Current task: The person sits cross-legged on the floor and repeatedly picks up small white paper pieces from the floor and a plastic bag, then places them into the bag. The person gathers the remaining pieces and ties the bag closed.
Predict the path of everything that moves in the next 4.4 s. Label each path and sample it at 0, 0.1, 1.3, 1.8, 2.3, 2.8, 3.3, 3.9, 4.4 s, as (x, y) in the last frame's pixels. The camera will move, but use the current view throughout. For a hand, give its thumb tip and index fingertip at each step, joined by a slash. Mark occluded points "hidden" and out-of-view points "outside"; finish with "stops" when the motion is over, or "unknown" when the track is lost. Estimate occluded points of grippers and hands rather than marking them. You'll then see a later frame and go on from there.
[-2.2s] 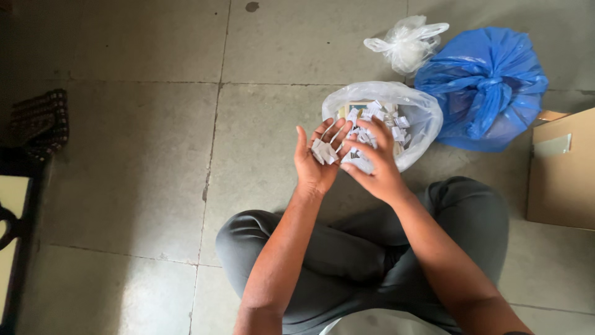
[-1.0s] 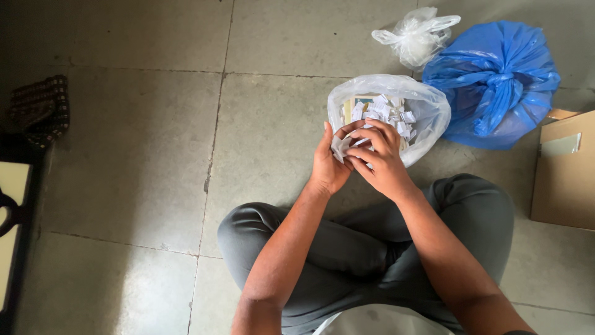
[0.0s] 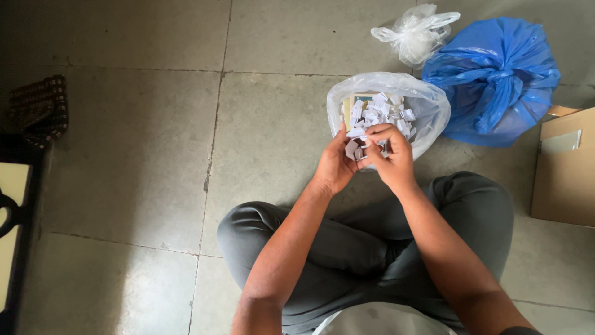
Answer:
handful of small white paper pieces: (356, 147) (356, 145) (347, 147) (359, 142) (367, 137) (367, 136) (363, 138) (339, 138) (339, 138)
left hand: (341, 125)/(367, 130) (344, 125)/(367, 129) (337, 122)/(356, 142) (356, 133)/(363, 153) (367, 142)/(366, 140) (366, 141)/(363, 146) (356, 131)/(365, 139) (330, 126)/(347, 116) (332, 128)/(351, 118)
right hand: (367, 143)/(373, 139) (371, 141)/(378, 136) (378, 135)/(376, 128) (361, 146)/(360, 139) (374, 136)/(376, 131) (369, 134)/(376, 133) (372, 134)/(377, 130) (372, 135)/(372, 122) (366, 138)/(367, 135)

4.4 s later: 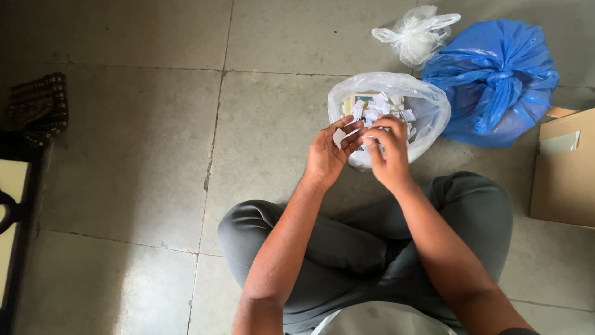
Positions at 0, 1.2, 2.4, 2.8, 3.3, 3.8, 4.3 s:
translucent white plastic bag of paper scraps: (389, 115) (389, 115) (356, 123) (325, 121) (328, 121) (334, 123) (340, 123)
left hand: (332, 127)/(351, 118) (331, 122)/(354, 119) (300, 119)/(305, 108) (272, 108)/(256, 99) (296, 114)/(303, 110) (315, 130)/(308, 129) (309, 119)/(315, 110)
right hand: (366, 138)/(367, 135) (361, 140)/(363, 137) (402, 110)/(400, 103) (392, 92)/(390, 87) (368, 113)/(365, 116) (375, 116)/(380, 116) (378, 114)/(377, 99)

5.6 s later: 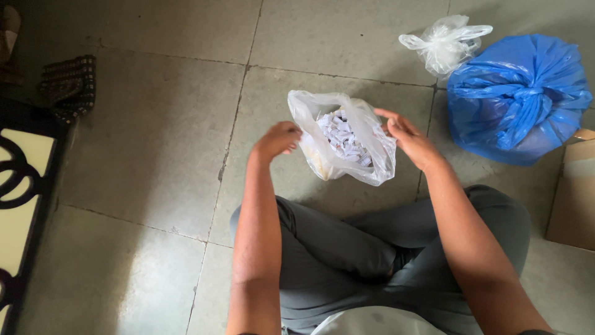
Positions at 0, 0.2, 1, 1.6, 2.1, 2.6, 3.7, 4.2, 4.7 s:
translucent white plastic bag of paper scraps: (344, 139) (343, 138) (354, 134) (349, 128) (349, 124) (351, 124) (348, 123) (348, 125) (346, 128)
left hand: (297, 132)/(299, 134) (323, 124)/(324, 131) (326, 113)/(324, 110) (307, 105)/(308, 104) (296, 96)/(297, 96) (286, 93)/(288, 93) (302, 103)/(281, 109) (296, 102)/(287, 110) (281, 101)/(276, 86)
right hand: (389, 121)/(378, 115) (386, 124)/(368, 129) (432, 106)/(414, 99) (450, 100)/(426, 92) (466, 97)/(437, 86) (484, 97)/(452, 86) (460, 102)/(441, 106) (439, 111)/(437, 112) (464, 104)/(465, 87)

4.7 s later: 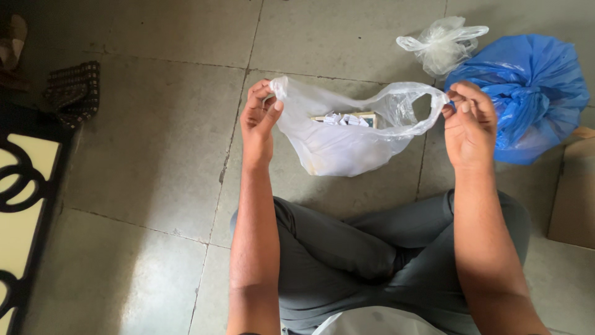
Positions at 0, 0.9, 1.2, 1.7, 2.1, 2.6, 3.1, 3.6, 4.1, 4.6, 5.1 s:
translucent white plastic bag of paper scraps: (347, 131) (351, 132) (352, 138) (355, 136) (359, 136) (364, 147) (371, 152) (370, 158) (370, 148) (366, 155) (369, 167)
left hand: (281, 106)/(277, 91) (328, 145)/(283, 86) (328, 133)/(322, 104) (320, 111)/(327, 109) (313, 103)/(321, 100) (331, 120)/(334, 107) (361, 171)/(363, 129) (373, 146)/(372, 133) (333, 112)/(347, 105) (336, 108)/(354, 112) (363, 129)/(364, 125)
right hand: (464, 107)/(465, 90) (382, 151)/(404, 100) (382, 137)/(396, 99) (393, 128)/(394, 115) (413, 124)/(405, 102) (415, 119)/(418, 112) (399, 126)/(403, 105) (401, 121)/(402, 113) (418, 114)/(413, 113) (402, 114)/(398, 113) (399, 116)/(391, 116)

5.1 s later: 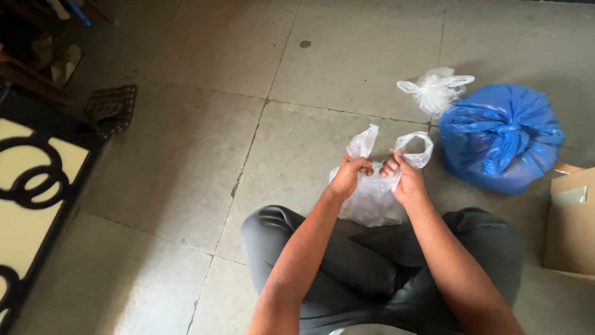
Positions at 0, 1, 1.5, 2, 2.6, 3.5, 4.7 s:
left hand: (367, 161)/(368, 158) (374, 156)/(373, 154) (334, 143)/(339, 149) (326, 141)/(353, 145) (367, 153)/(376, 152) (366, 153)/(373, 161) (371, 160)/(367, 156)
right hand: (398, 153)/(391, 152) (377, 167)/(376, 168) (378, 164)/(370, 155) (400, 153)/(398, 142) (377, 167)/(377, 159) (382, 160)/(382, 162) (367, 176)/(368, 169)

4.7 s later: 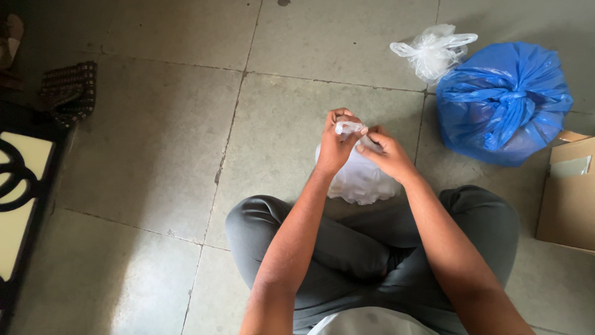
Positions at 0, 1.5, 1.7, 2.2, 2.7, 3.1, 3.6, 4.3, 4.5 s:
translucent white plastic bag of paper scraps: (361, 173) (355, 168) (356, 168) (357, 165) (358, 163) (356, 151) (354, 145) stops
left hand: (364, 131)/(360, 126) (350, 121)/(353, 130) (351, 121)/(357, 137) (347, 120)/(352, 126) (338, 115)/(338, 119) (324, 112)/(324, 113) (313, 109)/(319, 116) (337, 116)/(336, 119) (343, 117)/(346, 117)
right hand: (359, 148)/(360, 140) (364, 145)/(369, 136) (373, 142)/(378, 139) (394, 131)/(394, 136) (404, 126)/(404, 131) (418, 119)/(418, 124) (414, 116)/(412, 121) (365, 152)/(386, 123) (364, 148)/(382, 117)

